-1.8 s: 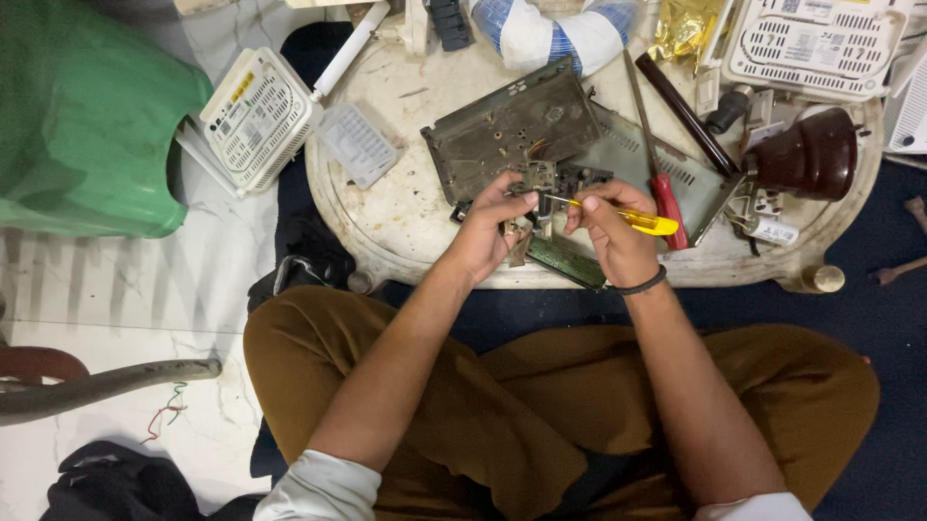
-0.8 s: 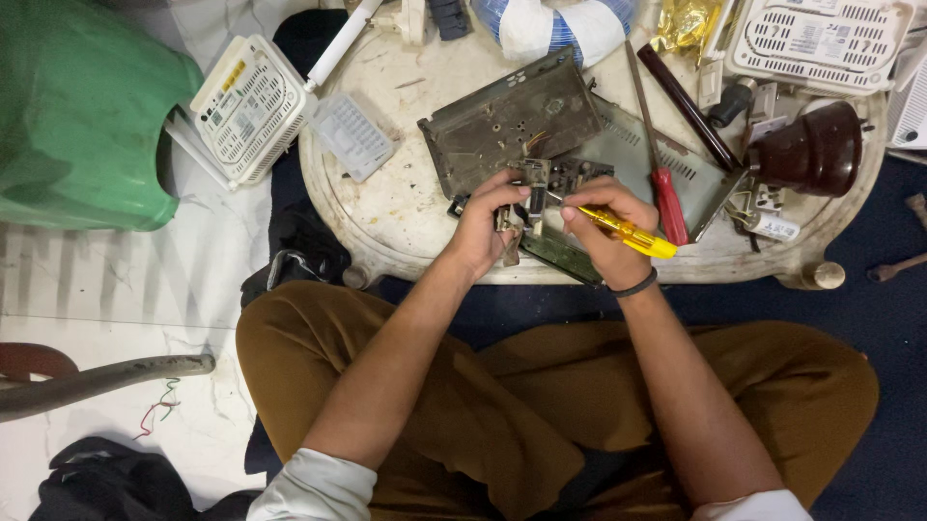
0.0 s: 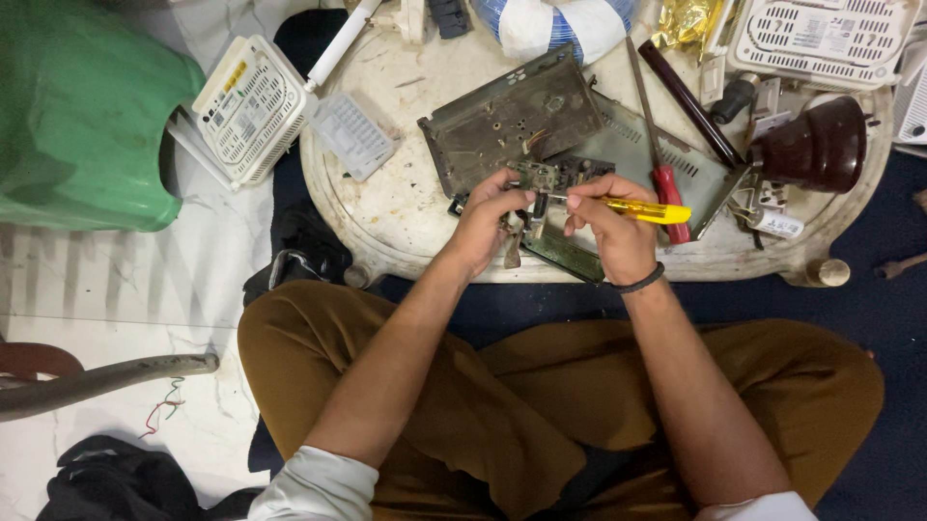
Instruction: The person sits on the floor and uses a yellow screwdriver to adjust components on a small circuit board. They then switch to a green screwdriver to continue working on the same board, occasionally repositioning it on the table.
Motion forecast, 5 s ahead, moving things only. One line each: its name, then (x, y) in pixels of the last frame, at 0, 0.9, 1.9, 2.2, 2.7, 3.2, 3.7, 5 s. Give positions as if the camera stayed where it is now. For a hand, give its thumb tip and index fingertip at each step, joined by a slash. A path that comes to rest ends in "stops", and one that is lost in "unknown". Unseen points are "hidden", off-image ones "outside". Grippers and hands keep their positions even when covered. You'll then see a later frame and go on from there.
yellow screwdriver: (634, 208) (636, 202) (617, 220) (619, 223) (624, 219) (626, 214) stops
left hand: (527, 195)/(531, 184) (526, 194)/(534, 182) (520, 181)/(518, 170) (520, 180)/(519, 169) (521, 177)/(521, 167) (528, 186)/(525, 173) stops
right hand: (575, 199)/(577, 196) (582, 197)/(583, 193) (557, 205)/(558, 201) (561, 203)/(565, 200) (566, 201)/(570, 197) stops

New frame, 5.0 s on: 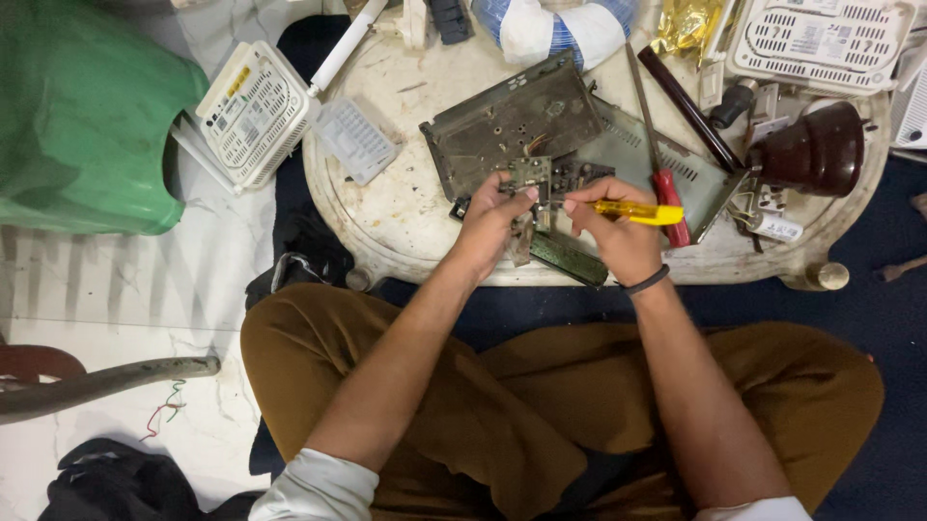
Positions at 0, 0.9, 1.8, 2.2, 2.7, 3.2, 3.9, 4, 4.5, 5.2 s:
yellow screwdriver: (629, 210) (622, 210) (633, 203) (632, 202) (630, 209) (637, 217) (640, 215) (643, 212) (639, 203) (593, 194)
right hand: (569, 208)/(573, 205) (563, 208)/(565, 206) (569, 204)/(572, 201) (572, 204)/(575, 202) (567, 209)/(572, 206) (577, 199)/(582, 195) (578, 200)/(582, 196) (581, 200)/(585, 198) (587, 194)/(589, 190) (570, 187)/(563, 187)

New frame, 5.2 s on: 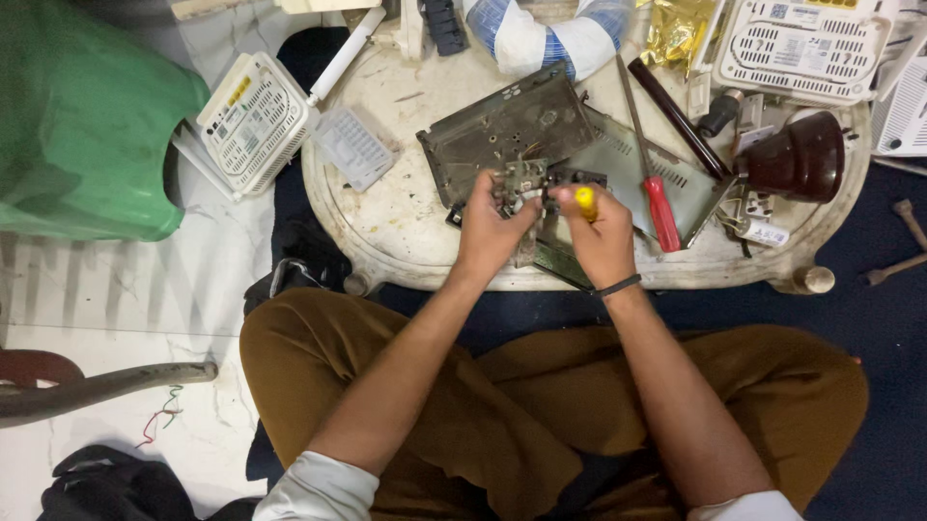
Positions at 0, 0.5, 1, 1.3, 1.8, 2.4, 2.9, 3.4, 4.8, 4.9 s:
yellow screwdriver: (585, 201) (576, 210) (578, 217) (649, 207) (639, 223) (625, 218) (622, 221) (621, 225) (612, 215) (614, 214)
small square circuit board: (523, 188) (533, 192) (533, 191) (516, 188) (534, 199) stops
left hand: (539, 200)/(520, 178) (546, 206)/(523, 186) (549, 205)/(527, 188) (518, 192)/(512, 175) (528, 206)/(541, 174) (531, 209)/(544, 175) (526, 210)/(544, 178) (528, 210)/(548, 177) (530, 198)/(526, 180) (531, 197)/(529, 181)
right hand: (563, 195)/(557, 195) (552, 205)/(562, 213) (555, 203)/(565, 204) (617, 178)/(581, 180) (591, 188)/(577, 201) (573, 197)/(576, 191) (564, 206)/(579, 207) (564, 207)/(580, 210) (557, 201)/(571, 211) (559, 200)/(572, 208)

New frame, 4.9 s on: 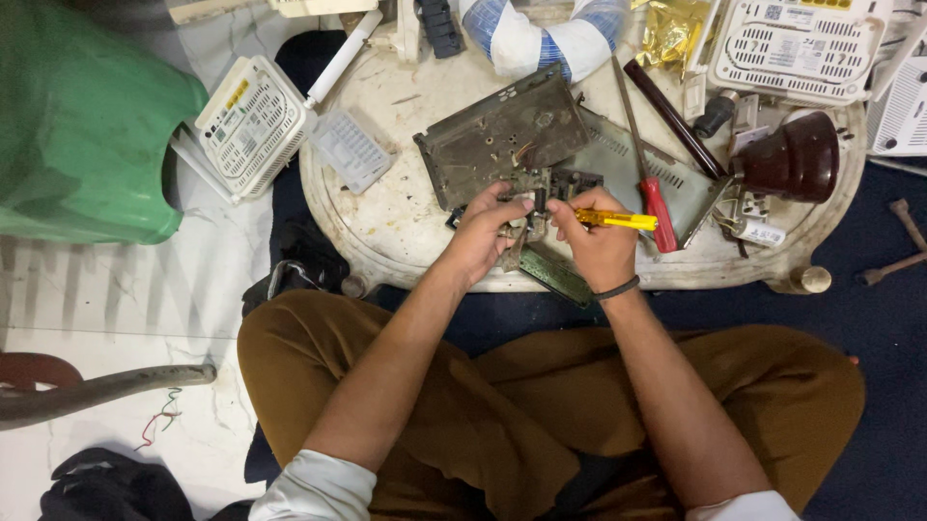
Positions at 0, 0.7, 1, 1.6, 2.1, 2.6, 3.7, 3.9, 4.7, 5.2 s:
yellow screwdriver: (608, 219) (619, 218) (619, 215) (628, 207) (572, 206) (567, 215) (610, 174) (624, 171) (609, 175) (600, 179)
small square circuit board: (527, 203) (528, 212) (529, 212) (525, 207) (521, 191) (526, 194) (501, 183) (494, 179) (497, 180) (497, 172)
flat grey ribbon cable: (511, 256) (508, 262) (509, 260) (514, 258) (521, 259) (524, 260) (546, 229) (555, 225) (545, 245) (532, 252)
left hand: (526, 202)/(524, 187) (527, 204)/(532, 191) (527, 204)/(537, 196) (527, 205)/(525, 186) (537, 208)/(519, 176) (539, 214)/(519, 179) (482, 168)/(495, 166) (470, 165)/(486, 166) (464, 165)/(484, 156) (517, 189)/(497, 155)
right hand: (553, 205)/(567, 213) (561, 204)/(577, 215) (562, 203)/(574, 214) (585, 191)/(587, 212) (547, 203)/(559, 203) (547, 208)/(566, 219) (581, 186)/(578, 180) (596, 184)/(592, 176) (593, 192)/(576, 179) (580, 198)/(559, 187)

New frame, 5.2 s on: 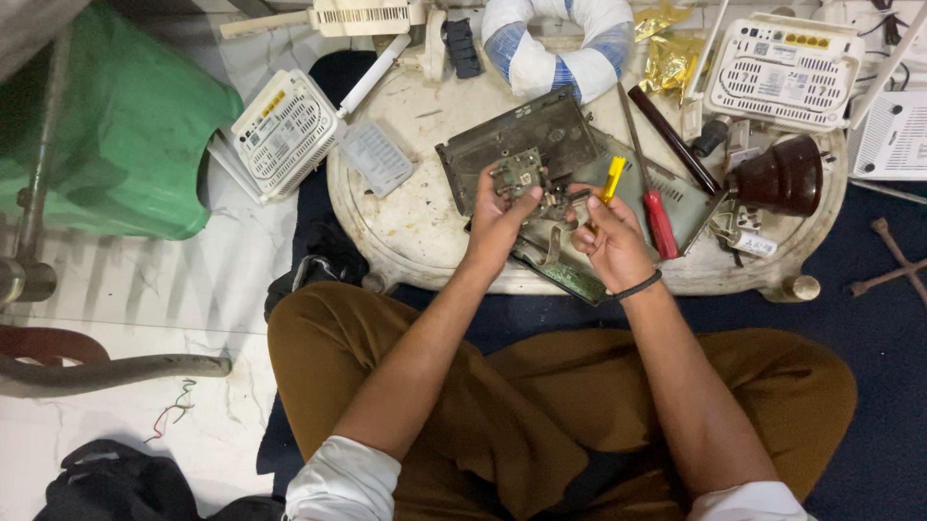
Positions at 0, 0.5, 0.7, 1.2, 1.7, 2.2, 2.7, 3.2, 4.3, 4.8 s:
yellow screwdriver: (611, 184) (590, 184) (592, 185) (609, 177) (614, 178) (621, 180) (664, 179) (625, 232) (616, 225) (615, 225)
small square circuit board: (519, 177) (533, 182) (534, 181) (528, 182) (540, 178) (500, 177) (510, 183) (534, 190) stops
flat grey ribbon cable: (553, 242) (554, 237) (553, 237) (558, 230) (557, 233) (565, 231) stops
left hand: (537, 191)/(518, 162) (556, 206)/(532, 170) (558, 210)/(535, 171) (554, 204)/(528, 168) (520, 243)/(530, 149) (511, 178)/(496, 162) (508, 200)/(507, 163) (533, 193)/(534, 154) stops
right hand: (593, 200)/(574, 191) (578, 203)/(558, 197) (579, 203)/(560, 199) (592, 194)/(577, 186) (599, 197)/(583, 188) (601, 191)/(596, 187) (640, 187)/(632, 181) (588, 205)/(588, 195) (582, 197)/(576, 189) (579, 199)/(575, 189)

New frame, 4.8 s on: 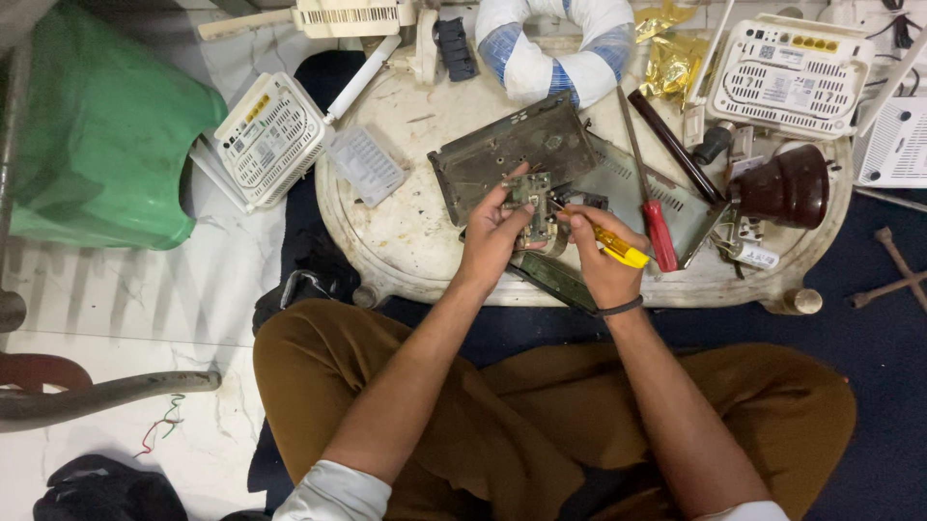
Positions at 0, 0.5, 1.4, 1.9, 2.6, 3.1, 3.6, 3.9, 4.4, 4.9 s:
yellow screwdriver: (613, 243) (610, 241) (610, 241) (608, 240) (583, 257) (581, 266) (605, 251) (636, 210) (601, 193) (595, 198)
small square circuit board: (529, 205) (529, 204) (534, 204) (532, 202) (524, 202) (517, 200) (512, 199) (493, 196) (488, 194) (472, 194)
left hand: (531, 209)/(527, 163) (532, 209)/(526, 164) (537, 210)/(535, 165) (537, 209)/(533, 164) (528, 208)/(527, 168) (513, 203)/(515, 169) (506, 203)/(505, 170) (489, 192)/(482, 172) (483, 191)/(482, 181) (466, 193)/(460, 180)
right hand: (575, 215)/(571, 204) (575, 215)/(571, 203) (576, 214)/(572, 206) (573, 212)/(570, 207) (555, 228)/(559, 214) (550, 230)/(556, 220) (569, 220)/(566, 215) (604, 200)/(606, 223) (590, 209)/(607, 215) (542, 220)/(536, 213)

